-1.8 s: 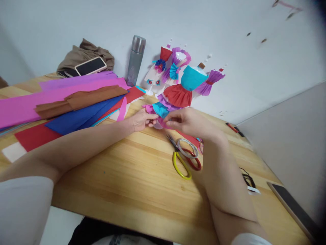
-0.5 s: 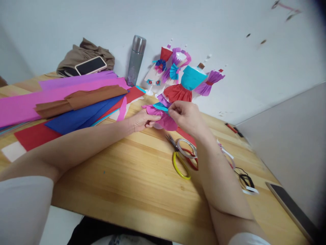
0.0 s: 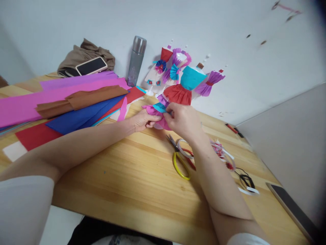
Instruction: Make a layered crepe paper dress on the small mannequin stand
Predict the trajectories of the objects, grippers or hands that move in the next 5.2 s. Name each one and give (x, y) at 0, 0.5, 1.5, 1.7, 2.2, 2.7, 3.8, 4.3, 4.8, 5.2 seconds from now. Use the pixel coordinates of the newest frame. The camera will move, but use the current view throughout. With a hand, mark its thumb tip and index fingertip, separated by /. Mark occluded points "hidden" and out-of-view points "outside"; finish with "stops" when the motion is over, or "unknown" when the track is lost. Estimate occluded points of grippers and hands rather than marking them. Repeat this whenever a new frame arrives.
left hand: (164, 119)/(156, 116) (162, 121)/(157, 117) (164, 121)/(159, 118) (165, 113)/(157, 116) (162, 114)/(155, 117) (161, 114)/(155, 116) (162, 117)/(157, 116) (160, 118)/(157, 117) (162, 118)/(159, 117) (166, 117)/(159, 118)
right hand: (167, 115)/(165, 117) (166, 119)/(163, 124) (167, 110)/(165, 114) (166, 110)/(165, 114) (166, 108)/(168, 114) (167, 108)/(168, 113) (168, 109)/(169, 114) (168, 109)/(168, 113) (163, 112)/(162, 110) (162, 109)/(161, 111)

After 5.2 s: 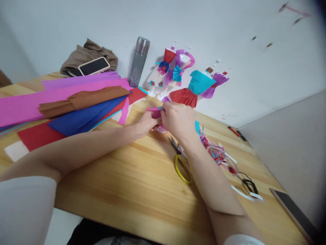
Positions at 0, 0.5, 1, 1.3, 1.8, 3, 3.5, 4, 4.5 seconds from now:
left hand: (169, 119)/(162, 119) (166, 117)/(161, 121) (167, 120)/(163, 119) (167, 118)/(163, 117) (168, 118)/(167, 114) (171, 118)/(168, 115) (170, 119)/(167, 115) (169, 120)/(168, 116) (167, 122)/(163, 118)
right hand: (165, 110)/(163, 112) (170, 108)/(167, 109) (181, 110)/(183, 115) (172, 122)/(171, 118) (177, 115)/(174, 119) (177, 115)/(176, 120) (175, 118)/(172, 122) (169, 120)/(169, 120) (170, 116)/(166, 120)

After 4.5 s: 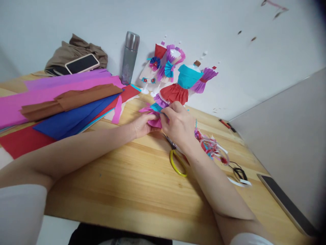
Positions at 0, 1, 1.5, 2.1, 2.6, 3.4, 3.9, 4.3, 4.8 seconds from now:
left hand: (161, 118)/(156, 115) (162, 119)/(161, 114) (158, 117)/(160, 113) (158, 114)/(159, 114) (164, 113)/(163, 111) (164, 119)/(160, 116) (163, 119)/(160, 112) (165, 117)/(161, 115) (160, 113)/(159, 109)
right hand: (162, 113)/(159, 117) (164, 122)/(155, 115) (165, 121)/(157, 118) (164, 121)/(157, 121) (170, 124)/(160, 127) (172, 130)/(167, 134) (172, 133)/(170, 139) (176, 121)/(170, 123) (168, 115)/(162, 114)

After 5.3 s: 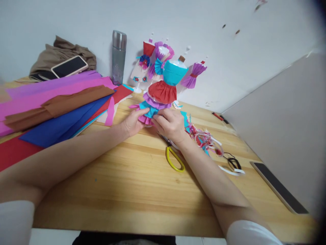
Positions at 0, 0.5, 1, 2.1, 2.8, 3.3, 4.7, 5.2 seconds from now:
right hand: (153, 116)/(154, 120) (150, 126)/(150, 127) (173, 99)/(172, 108) (165, 106)/(167, 106) (164, 109)/(165, 105) (164, 109)/(167, 104) (170, 105)/(175, 102) (148, 119)/(144, 120)

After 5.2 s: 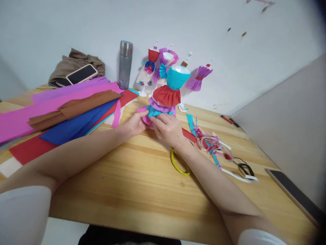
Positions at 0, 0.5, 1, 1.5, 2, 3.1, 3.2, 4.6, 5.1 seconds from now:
left hand: (150, 111)/(152, 108) (151, 113)/(150, 114) (149, 120)/(146, 118) (149, 122)/(148, 118) (148, 122)/(149, 119) (147, 129)/(151, 124) (145, 131)/(146, 128) (139, 119)/(136, 121) unknown
right hand: (153, 121)/(149, 122) (154, 122)/(148, 123) (154, 123)/(148, 123) (155, 122)/(148, 121) (155, 122)/(148, 120) (153, 123)/(150, 126) (153, 123)/(151, 126) (151, 134)/(147, 137) (184, 81)/(190, 72)

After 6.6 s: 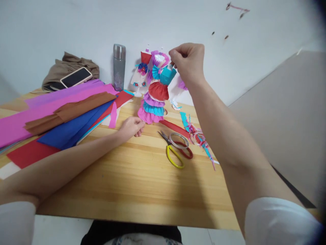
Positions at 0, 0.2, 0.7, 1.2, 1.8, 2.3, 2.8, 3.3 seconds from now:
right hand: (172, 55)/(167, 59) (171, 56)/(166, 58) (177, 86)/(180, 87) (150, 119)/(156, 121) (148, 123)/(153, 123) (149, 121)/(151, 124) (147, 121)/(150, 124) (158, 130)/(158, 127)

